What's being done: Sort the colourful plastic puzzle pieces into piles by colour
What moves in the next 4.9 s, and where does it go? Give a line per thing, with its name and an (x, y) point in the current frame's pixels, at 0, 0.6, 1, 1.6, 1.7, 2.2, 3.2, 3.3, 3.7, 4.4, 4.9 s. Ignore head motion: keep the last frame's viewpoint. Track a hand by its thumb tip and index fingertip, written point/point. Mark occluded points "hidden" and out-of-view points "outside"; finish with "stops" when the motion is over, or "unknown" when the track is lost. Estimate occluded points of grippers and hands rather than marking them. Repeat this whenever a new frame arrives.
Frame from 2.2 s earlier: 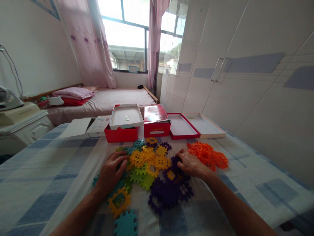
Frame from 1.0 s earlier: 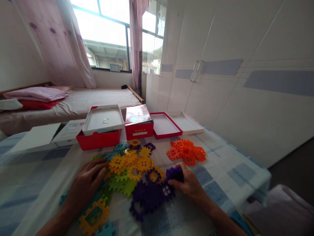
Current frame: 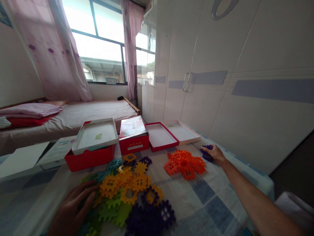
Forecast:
large bunch of purple puzzle pieces: (142, 220) (142, 220) (142, 220) (140, 228) (139, 229) (131, 229) (198, 148) (202, 149) (201, 153) (210, 155) (210, 155)
orange puzzle pieces: (191, 167) (191, 167) (183, 167) stops
right hand: (203, 145)/(207, 144) (193, 159)/(192, 157) (184, 157)/(186, 152) outside/(145, 208) outside/(146, 215) (136, 223)/(137, 214) (199, 146)/(200, 146) (203, 145)/(204, 145) (202, 151)/(201, 147) (187, 147)/(188, 145) (190, 145)/(191, 144)

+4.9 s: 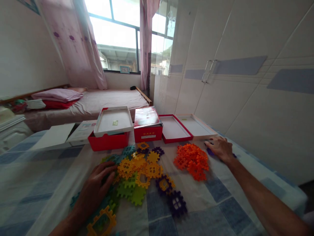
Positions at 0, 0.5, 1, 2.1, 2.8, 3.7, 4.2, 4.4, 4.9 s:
purple window puzzle pieces: (158, 151) (157, 152) (163, 153) (204, 144) (204, 144) (204, 144) hidden hidden hidden
handful of purple puzzle pieces: (177, 203) (177, 203) (177, 203) (177, 203) (176, 204) (164, 188) (148, 149) (144, 149) (148, 147)
right hand: (205, 141)/(207, 140) (161, 157)/(154, 146) (164, 160)/(159, 149) (198, 144)/(204, 139) (179, 214)/(176, 195) (168, 191)/(164, 186) (148, 146)/(147, 148) (142, 149)/(142, 147) (146, 148)/(147, 146)

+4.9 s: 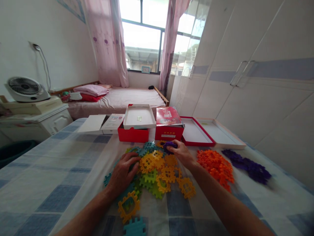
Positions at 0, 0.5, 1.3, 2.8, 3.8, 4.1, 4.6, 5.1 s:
handful of purple puzzle pieces: (170, 146) (166, 144) (224, 149) hidden hidden hidden hidden hidden
large bunch of yellow puzzle pieces: (158, 161) (158, 161) (158, 161) (165, 160) (167, 165) (167, 164) (162, 166) (161, 165)
left hand: (138, 163)/(141, 161) (138, 164)/(141, 161) (138, 165)/(139, 160) (120, 149)/(125, 149) (129, 153)/(132, 155) stops
right hand: (167, 146)/(167, 145) (166, 146)/(163, 143) (222, 148)/(224, 142) (167, 156)/(164, 155) (171, 164)/(170, 161) (171, 163)/(167, 152) (167, 168)/(164, 164) (164, 168)/(164, 162)

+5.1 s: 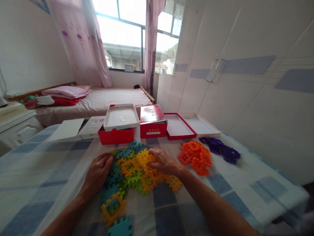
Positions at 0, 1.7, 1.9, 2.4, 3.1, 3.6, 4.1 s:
large bunch of yellow puzzle pieces: (146, 161) (229, 179) stops
bunch of yellow puzzle pieces: (174, 182) (174, 182) (172, 181) (163, 172) (152, 179) (154, 172) (143, 160)

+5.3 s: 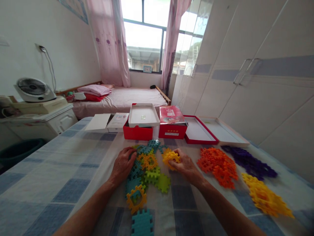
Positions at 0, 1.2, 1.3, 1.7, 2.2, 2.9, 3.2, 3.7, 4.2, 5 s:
bunch of yellow puzzle pieces: (171, 158) (259, 191) (259, 191) (259, 191) (259, 191) (259, 191) (259, 191) (259, 191) hidden hidden
small bunch of yellow puzzle pieces: (148, 161) (148, 161) (148, 161) (148, 161) (158, 161) (140, 200) (150, 166) (147, 161) (269, 185) (259, 188)
right hand: (171, 161)/(172, 157) (289, 191)/(286, 191) (288, 184)/(288, 182) (170, 163)/(168, 157) (162, 162)/(165, 157) (149, 196)/(143, 194) (156, 163)/(151, 158) (152, 160)/(152, 159) (270, 179)/(267, 179) (269, 175)/(266, 172)

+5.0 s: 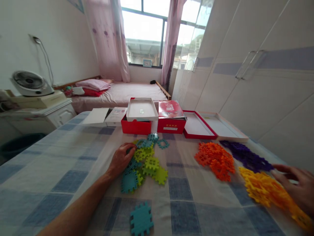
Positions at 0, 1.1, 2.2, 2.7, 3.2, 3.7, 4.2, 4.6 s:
bunch of teal puzzle pieces: (161, 142) (163, 141) (152, 148) (159, 145) (175, 145) (180, 145) stops
left hand: (135, 148)/(137, 148) (138, 149)/(140, 147) (138, 150)/(141, 147) (138, 152)/(140, 148) (137, 150)/(139, 146) (138, 151)/(142, 147) stops
right hand: (263, 167)/(261, 165) (166, 144)/(167, 135) (151, 146)/(152, 143) (161, 142)/(162, 138) (174, 136)/(174, 133) (152, 145)/(154, 142) (146, 142)/(147, 142) (144, 145)/(143, 142)

